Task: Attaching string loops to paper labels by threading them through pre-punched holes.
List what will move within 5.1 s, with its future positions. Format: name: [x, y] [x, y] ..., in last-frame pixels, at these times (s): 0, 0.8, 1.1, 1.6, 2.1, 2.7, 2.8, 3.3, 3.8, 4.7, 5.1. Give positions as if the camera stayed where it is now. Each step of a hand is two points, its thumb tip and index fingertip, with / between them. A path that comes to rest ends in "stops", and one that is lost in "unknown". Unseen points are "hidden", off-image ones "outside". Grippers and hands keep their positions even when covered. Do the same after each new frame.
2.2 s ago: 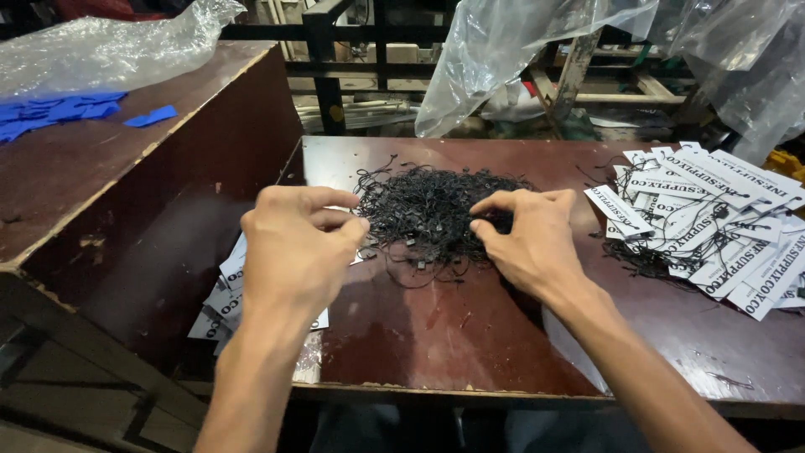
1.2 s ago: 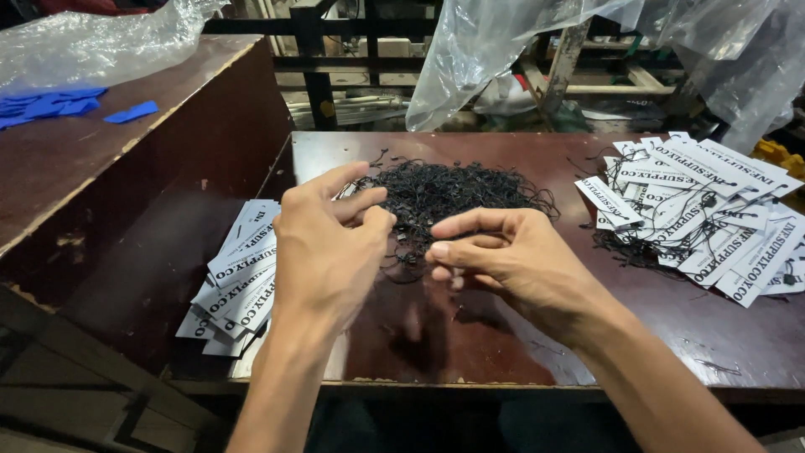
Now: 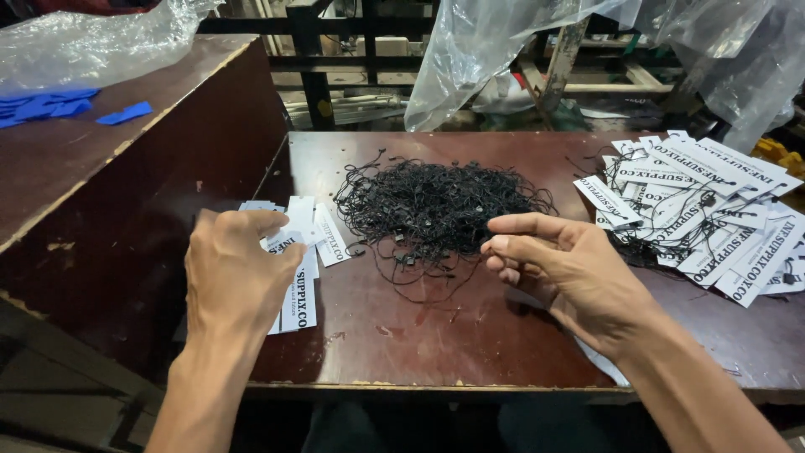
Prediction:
white printed paper label: [258, 258] [394, 248] [420, 260] [425, 259] [438, 272] [438, 262] [440, 262] [450, 248] [477, 219] [648, 144] [632, 148]
black string loop: [478, 262] [445, 263] [459, 265] [454, 254] [457, 259] [442, 256] [437, 262] [432, 257] [419, 244] [659, 171] [640, 165]
left hand: [297, 245]/[281, 215] [424, 247]/[417, 221] [452, 261]/[442, 235] [449, 263]/[448, 250] [451, 254]/[468, 247] [416, 270]/[432, 284] [409, 276]/[423, 293] [383, 282]/[393, 300] [340, 279]/[344, 298] [399, 295]/[402, 287] [396, 298]/[399, 287]
right hand: [498, 242]/[489, 230] [462, 249]/[465, 228] [458, 252]/[465, 224] [464, 257]/[468, 219] [461, 250]/[469, 230] [477, 237]/[491, 226] [482, 235]/[495, 222] [501, 221]/[516, 207] [532, 195]/[544, 183] [701, 156]/[713, 154] [667, 150]/[676, 145]

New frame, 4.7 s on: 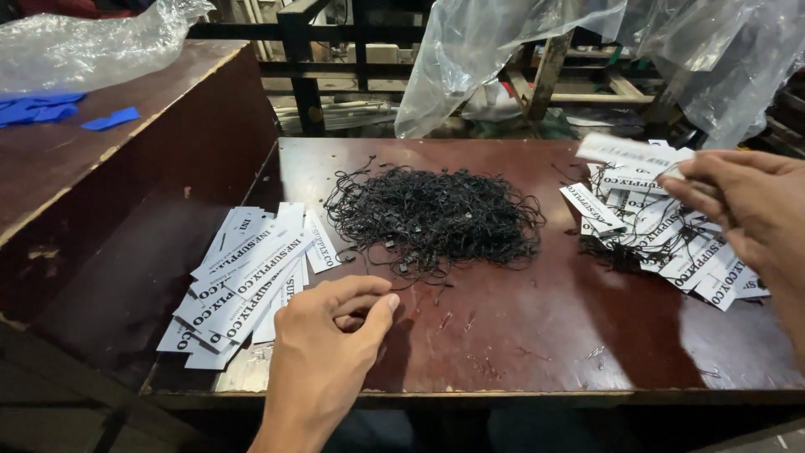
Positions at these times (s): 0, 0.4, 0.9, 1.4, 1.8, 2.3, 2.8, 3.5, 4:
white printed paper label: [631, 154] [618, 156] [556, 173] stops
black string loop: [642, 179] [624, 172] hidden hidden hidden hidden hidden hidden hidden
left hand: [391, 300]/[394, 292] [389, 304]/[391, 292] [387, 304]/[392, 290] [393, 295]/[401, 289] [412, 297]/[418, 292] [421, 294]/[427, 292] [431, 295]/[439, 292] [419, 283]/[436, 293] [394, 258]/[402, 243]
right hand: [681, 165]/[692, 163] [649, 159]/[657, 154] [622, 143]/[629, 159] [496, 215]/[496, 208] [442, 234]/[426, 232] [466, 259]/[461, 244] [454, 251]/[456, 253] [434, 246]/[427, 235] [466, 232]/[460, 215]

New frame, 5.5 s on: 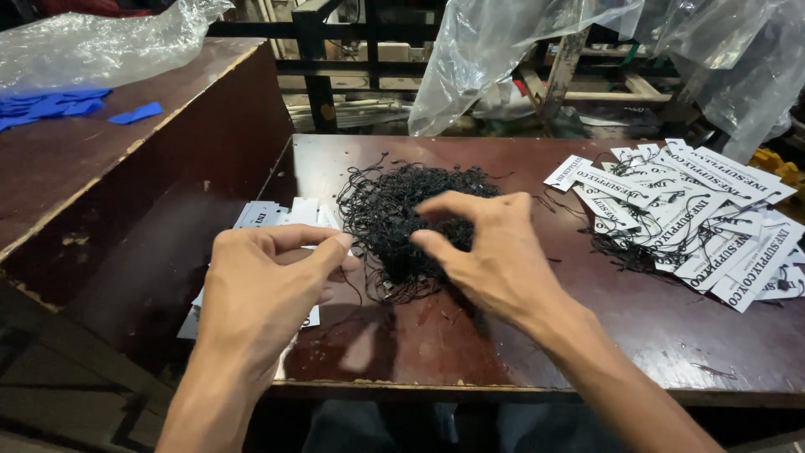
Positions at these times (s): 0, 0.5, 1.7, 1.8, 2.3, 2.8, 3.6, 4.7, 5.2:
white printed paper label: hidden hidden hidden hidden hidden hidden [261, 266] [261, 266] [302, 241]
black string loop: [351, 274] [342, 275] [388, 232] [364, 230] [354, 229] [392, 234] [449, 215] [496, 229] [496, 229]
left hand: [349, 237]/[353, 245] [336, 225]/[340, 235] [376, 231]/[377, 251] [348, 221]/[357, 234] [344, 214]/[355, 213] [389, 174]/[396, 189] [395, 216]/[397, 219] [299, 250]/[277, 227] [306, 253]/[291, 228]
right hand: [414, 240]/[414, 211] [436, 217]/[429, 217] [426, 217]/[415, 209] [446, 200]/[436, 201] [476, 213]/[469, 200] [392, 251]/[380, 298] [481, 184]/[484, 176] [489, 226]/[495, 213] [490, 226]/[492, 214]

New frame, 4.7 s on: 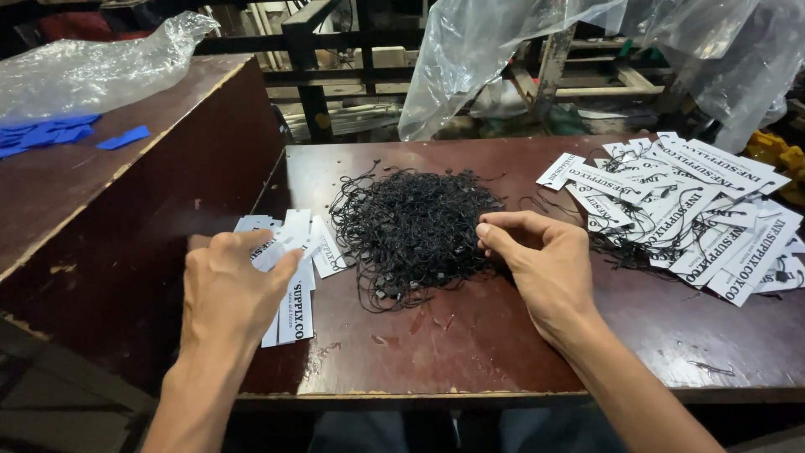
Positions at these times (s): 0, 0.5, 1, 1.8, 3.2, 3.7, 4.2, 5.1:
white printed paper label: [268, 255] [278, 258] [322, 248] [394, 271] [393, 258] [407, 249] [425, 233] [450, 218]
black string loop: [482, 233] [481, 234] [459, 236] [434, 256] [420, 255] [402, 252] [397, 250] [387, 246]
left hand: [287, 263]/[266, 240] [293, 266]/[278, 242] [325, 258]/[324, 224] [409, 252]/[409, 241] [406, 250]/[421, 252] [379, 264]/[386, 258] [356, 268]/[365, 264] [315, 277]/[326, 279]
right hand: [474, 230]/[481, 217] [474, 230]/[477, 218] [457, 234]/[454, 221] [428, 249]/[423, 254] [424, 241]/[417, 254] [446, 226]/[440, 231] [472, 212]/[465, 220] [497, 196]/[489, 209]

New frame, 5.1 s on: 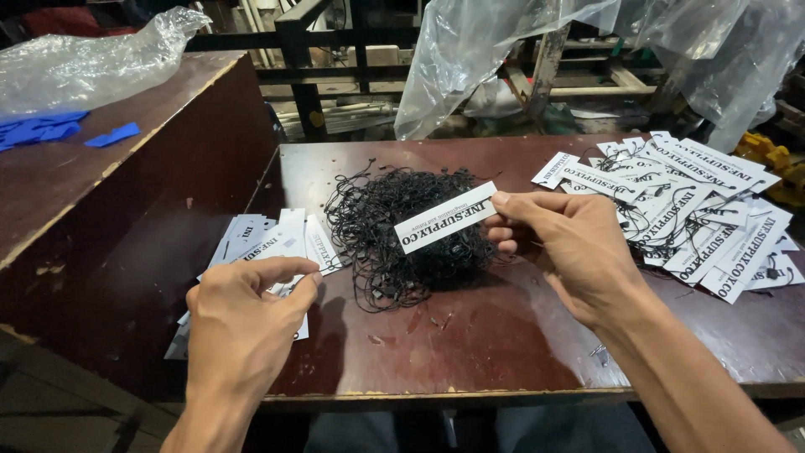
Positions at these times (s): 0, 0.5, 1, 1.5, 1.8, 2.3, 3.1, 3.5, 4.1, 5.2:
white printed paper label: [448, 218] [461, 214] [526, 174] [674, 150] [650, 164] stops
black string loop: [384, 245] [399, 244] [539, 212] [661, 176] hidden hidden hidden hidden hidden hidden
black string loop: hidden hidden hidden hidden hidden hidden [471, 230] [457, 250] [436, 267] [430, 300]
left hand: [310, 277]/[321, 280] [322, 283]/[330, 283] [352, 294]/[364, 283] [358, 295]/[364, 282] [359, 294]/[365, 282] [349, 286]/[349, 272] [386, 265]/[391, 254] [444, 220]/[476, 261] [407, 237]/[406, 230] [405, 233]/[395, 215]
right hand: [494, 195]/[485, 208] [511, 198]/[504, 200] [582, 180]/[574, 182] [706, 162]/[699, 169] [699, 174]/[680, 186] [612, 181]/[621, 198] [471, 231]/[469, 229] [464, 244]/[456, 246] [459, 275]/[449, 281] [437, 312]/[436, 313]

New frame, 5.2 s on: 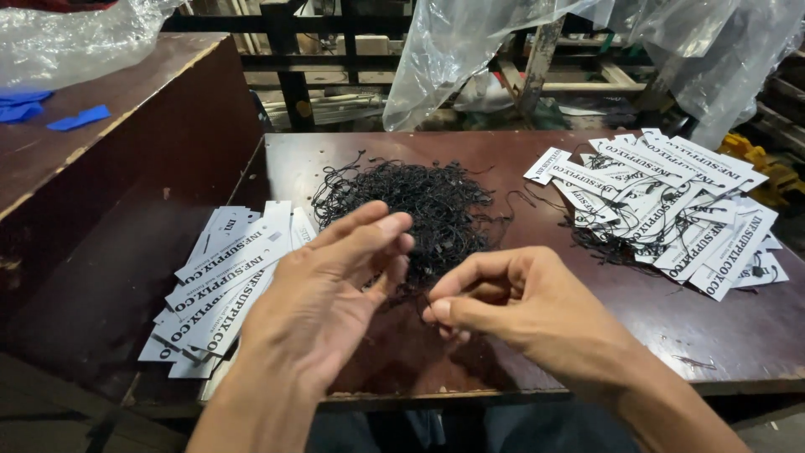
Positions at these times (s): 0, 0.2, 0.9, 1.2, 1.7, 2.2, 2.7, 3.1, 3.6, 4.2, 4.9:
white printed paper label: hidden hidden [222, 269] [222, 269] [238, 263] [251, 258] [267, 245] [369, 239] [417, 250] [419, 304] [408, 300]
black string loop: [423, 299] [421, 311] [424, 252] [427, 266] [446, 299] [444, 303] [444, 306] [442, 303] [437, 290] [440, 287] [433, 280]
left hand: [398, 229]/[387, 210] [364, 209]/[350, 193] [429, 233]/[417, 210] [422, 268]/[415, 218] [310, 247]/[296, 226] [274, 255]/[259, 241] [291, 218]/[275, 269] [374, 243]/[380, 224] [421, 254]/[427, 229] [432, 252]/[446, 250] [424, 251]/[440, 264]
right hand: [430, 312]/[429, 313] [426, 319]/[434, 322] [419, 239]/[404, 258] [425, 252]/[416, 265] [459, 250]/[444, 256] [455, 256]/[446, 265] [450, 264]/[440, 269] [434, 256]/[432, 268] [427, 246]/[425, 263] [437, 256]/[431, 267] [431, 260]/[427, 277]

